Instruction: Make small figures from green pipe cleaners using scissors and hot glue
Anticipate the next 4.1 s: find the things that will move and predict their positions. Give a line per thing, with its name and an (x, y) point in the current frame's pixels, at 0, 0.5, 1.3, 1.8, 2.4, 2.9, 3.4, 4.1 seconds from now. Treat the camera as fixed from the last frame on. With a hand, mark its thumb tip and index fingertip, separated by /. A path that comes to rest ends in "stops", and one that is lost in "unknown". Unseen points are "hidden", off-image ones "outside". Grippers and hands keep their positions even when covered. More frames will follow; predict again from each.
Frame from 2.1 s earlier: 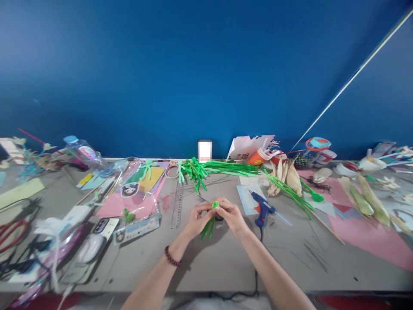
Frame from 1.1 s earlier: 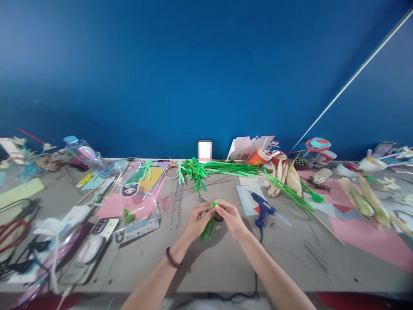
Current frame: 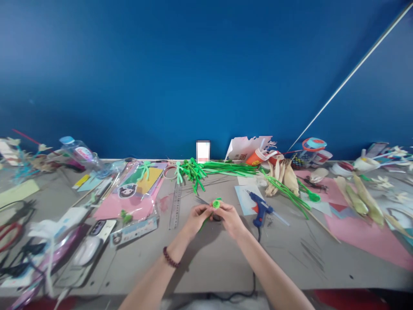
green pipe cleaner figure with round head: (212, 211) (214, 212) (218, 218) (221, 220) (219, 220) stops
left hand: (214, 208)/(213, 217) (215, 210)/(216, 217) (206, 202)/(207, 198) (210, 206)/(211, 203) (209, 207)/(210, 201) (208, 206)/(212, 202) (211, 208)/(212, 209) (207, 204)/(209, 198)

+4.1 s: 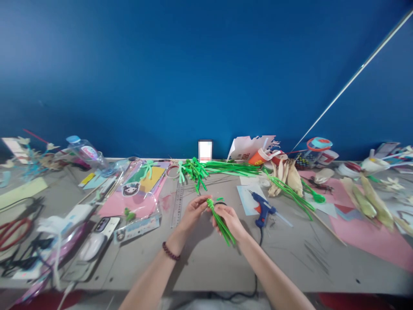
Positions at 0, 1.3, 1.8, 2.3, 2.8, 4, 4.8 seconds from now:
green pipe cleaner figure with round head: (219, 220) (218, 207) (213, 204) (212, 210) (211, 212) (208, 215) (208, 216)
left hand: (208, 203)/(210, 198) (210, 206)/(210, 200) (212, 204)/(214, 202) (209, 206)/(212, 207) (207, 206)/(210, 206) (208, 204)/(209, 206) (211, 205)/(212, 211)

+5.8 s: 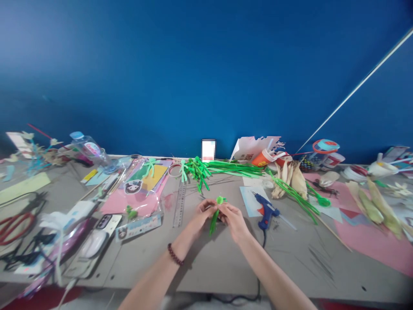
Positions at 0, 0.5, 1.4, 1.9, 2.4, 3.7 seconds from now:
green pipe cleaner figure with round head: (216, 214) (218, 219) (222, 223) (220, 219) (219, 217) (210, 205)
left hand: (218, 207)/(216, 205) (214, 205)/(214, 201) (210, 200)/(214, 203) stops
right hand: (219, 206)/(219, 211) (216, 209)/(220, 213) (215, 209)/(218, 214) (215, 208)/(213, 213) (215, 208)/(213, 214) (212, 211)/(214, 224)

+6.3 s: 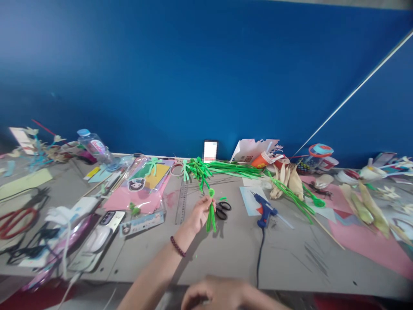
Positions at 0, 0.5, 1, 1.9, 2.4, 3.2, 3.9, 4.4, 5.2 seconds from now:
green pipe cleaner figure with round head: (211, 210) (216, 224) (216, 223) (215, 219) (206, 205) (202, 203) stops
left hand: (212, 199)/(210, 202) (221, 208)/(223, 212) (221, 212)/(222, 215) (221, 207)/(220, 209) (207, 194)/(209, 196) (202, 191)/(205, 191) (204, 192)/(205, 194) stops
right hand: outside (190, 196)/(187, 197) (190, 195)/(189, 195) (193, 190)/(191, 194) (219, 190)/(210, 193) (210, 196)/(211, 193) (216, 192)/(215, 194) stops

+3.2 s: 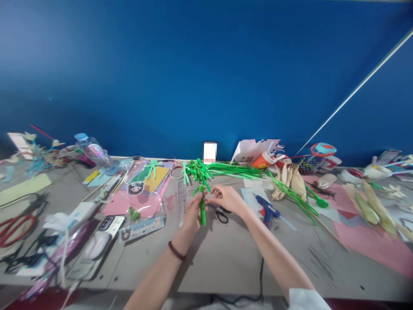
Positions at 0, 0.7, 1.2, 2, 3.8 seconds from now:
green pipe cleaner figure with round head: (203, 207) (203, 205) (202, 206) (201, 206) (192, 202)
left hand: (202, 194)/(206, 194) (205, 195)/(206, 197) (204, 195)/(205, 199) (203, 195)/(203, 198) (191, 191)/(192, 195)
right hand: (211, 199)/(212, 196) (217, 195)/(215, 197) (217, 195)/(216, 197) (220, 194)/(216, 196) (229, 215)/(224, 211)

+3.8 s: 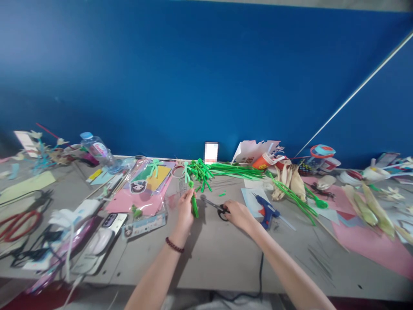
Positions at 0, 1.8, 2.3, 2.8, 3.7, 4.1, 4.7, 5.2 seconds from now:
green pipe cleaner figure with round head: (194, 201) (206, 209) stops
left hand: (193, 190)/(194, 194) (208, 197)/(207, 202) stops
right hand: (229, 215)/(225, 210) (211, 212)/(216, 219) (211, 213)/(215, 220) (211, 213)/(216, 221) (212, 214)/(218, 226) stops

